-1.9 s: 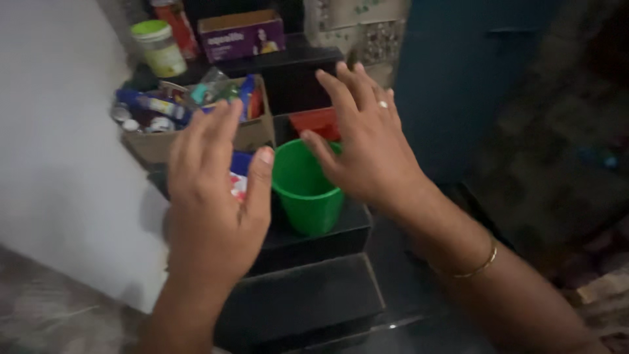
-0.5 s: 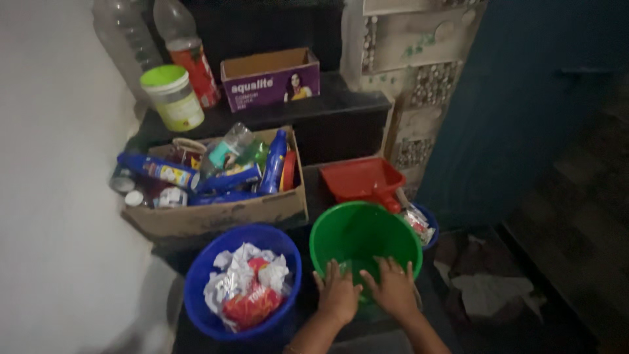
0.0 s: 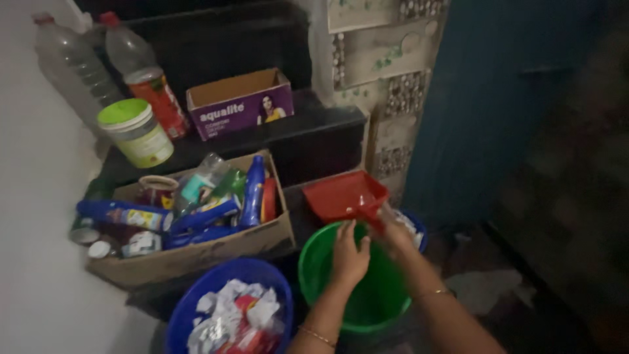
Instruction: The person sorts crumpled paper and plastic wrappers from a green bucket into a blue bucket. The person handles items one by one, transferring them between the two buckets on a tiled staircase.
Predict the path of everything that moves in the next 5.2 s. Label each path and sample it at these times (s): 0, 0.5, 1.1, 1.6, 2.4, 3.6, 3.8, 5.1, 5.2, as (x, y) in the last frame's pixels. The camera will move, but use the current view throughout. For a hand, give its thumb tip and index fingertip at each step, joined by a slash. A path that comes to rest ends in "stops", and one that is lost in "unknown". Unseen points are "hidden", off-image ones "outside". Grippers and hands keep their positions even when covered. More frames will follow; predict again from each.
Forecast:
green plastic bucket: (356, 278) (356, 278) (356, 278) (356, 278) (364, 281) (348, 170) (348, 165) stops
red dustpan: (346, 196) (401, 179) (410, 222) (403, 237) stops
blue bucket of crumpled paper and wrappers: (231, 315) (231, 315) (231, 315) (231, 315) (231, 315) (231, 315) (231, 315) (296, 305) (315, 298)
left hand: (368, 236)/(354, 217) (443, 213)/(431, 204) (439, 237)/(431, 228) (452, 215)/(439, 202) (351, 320)/(315, 303) (363, 221)/(334, 175) (359, 218)/(334, 171) (262, 330)/(233, 306) (287, 326)/(256, 301)
right hand: (381, 215)/(383, 204) (461, 203)/(449, 207) (441, 240)/(432, 242) (440, 208)/(434, 203) (401, 285)/(414, 274) (382, 158)/(375, 153) (383, 156)/(382, 154) (348, 300)/(353, 269) (365, 294)/(372, 264)

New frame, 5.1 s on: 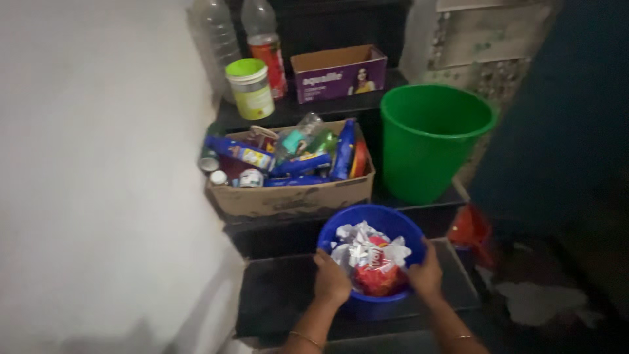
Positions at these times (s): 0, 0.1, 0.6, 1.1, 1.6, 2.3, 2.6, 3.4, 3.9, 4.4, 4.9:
green plastic bucket: (430, 138) (430, 138) (430, 138) (430, 138) (430, 138) (430, 138) (430, 138) (501, 205) (457, 239) (490, 187) (490, 187)
blue bucket of crumpled paper and wrappers: (371, 256) (391, 253) (417, 248) (397, 247) (279, 269) (241, 272) stops
brown cardboard box of bottles: (291, 169) (291, 169) (291, 169) (291, 169) (291, 169) (291, 169) (291, 169) (291, 169) (291, 169) (295, 176) (315, 170)
left hand: (338, 270)/(315, 246) (362, 271)/(336, 245) (395, 259)/(366, 233) (373, 271)/(347, 242) (256, 295)/(228, 276) (342, 215)/(323, 184) (433, 182)/(425, 138) (452, 241)/(454, 245) (405, 287)/(414, 269) (319, 204)/(310, 185) (332, 190)/(336, 175)
right hand: (417, 264)/(426, 237) (435, 261)/(447, 235) (462, 254)/(477, 234) (440, 252)/(445, 230) (314, 277)/(327, 249) (356, 224)/(376, 187) (439, 168)/(464, 121) (488, 258)/(474, 244) (426, 297)/(426, 287) (378, 192)/(375, 174) (395, 183)/(399, 171)

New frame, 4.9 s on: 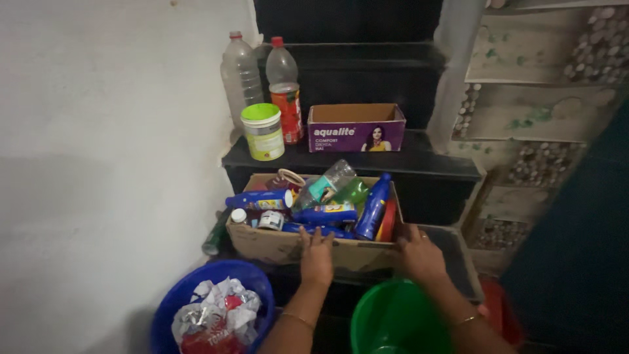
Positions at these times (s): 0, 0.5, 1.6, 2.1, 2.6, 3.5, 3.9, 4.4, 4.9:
brown cardboard box of bottles: (316, 221) (334, 222) (341, 221) stops
dark green spray can: (217, 233) (217, 233) (217, 233) (218, 234) (214, 188) (429, 332) outside hidden hidden
left hand: (323, 250)/(332, 233) (345, 262)/(351, 235) (188, 251)/(175, 230) (201, 242)/(201, 232) (191, 202)/(207, 205) (421, 331)/(413, 312) (423, 344)/(415, 318) (320, 261)/(317, 228) (263, 221)/(251, 197)
right hand: (391, 258)/(400, 245) (415, 259)/(424, 243) (211, 242)/(223, 231) (213, 232)/(220, 239) (206, 209)/(229, 184) (421, 326)/(439, 303) (428, 341)/(440, 322) (336, 266)/(353, 239) (276, 231)/(282, 193)

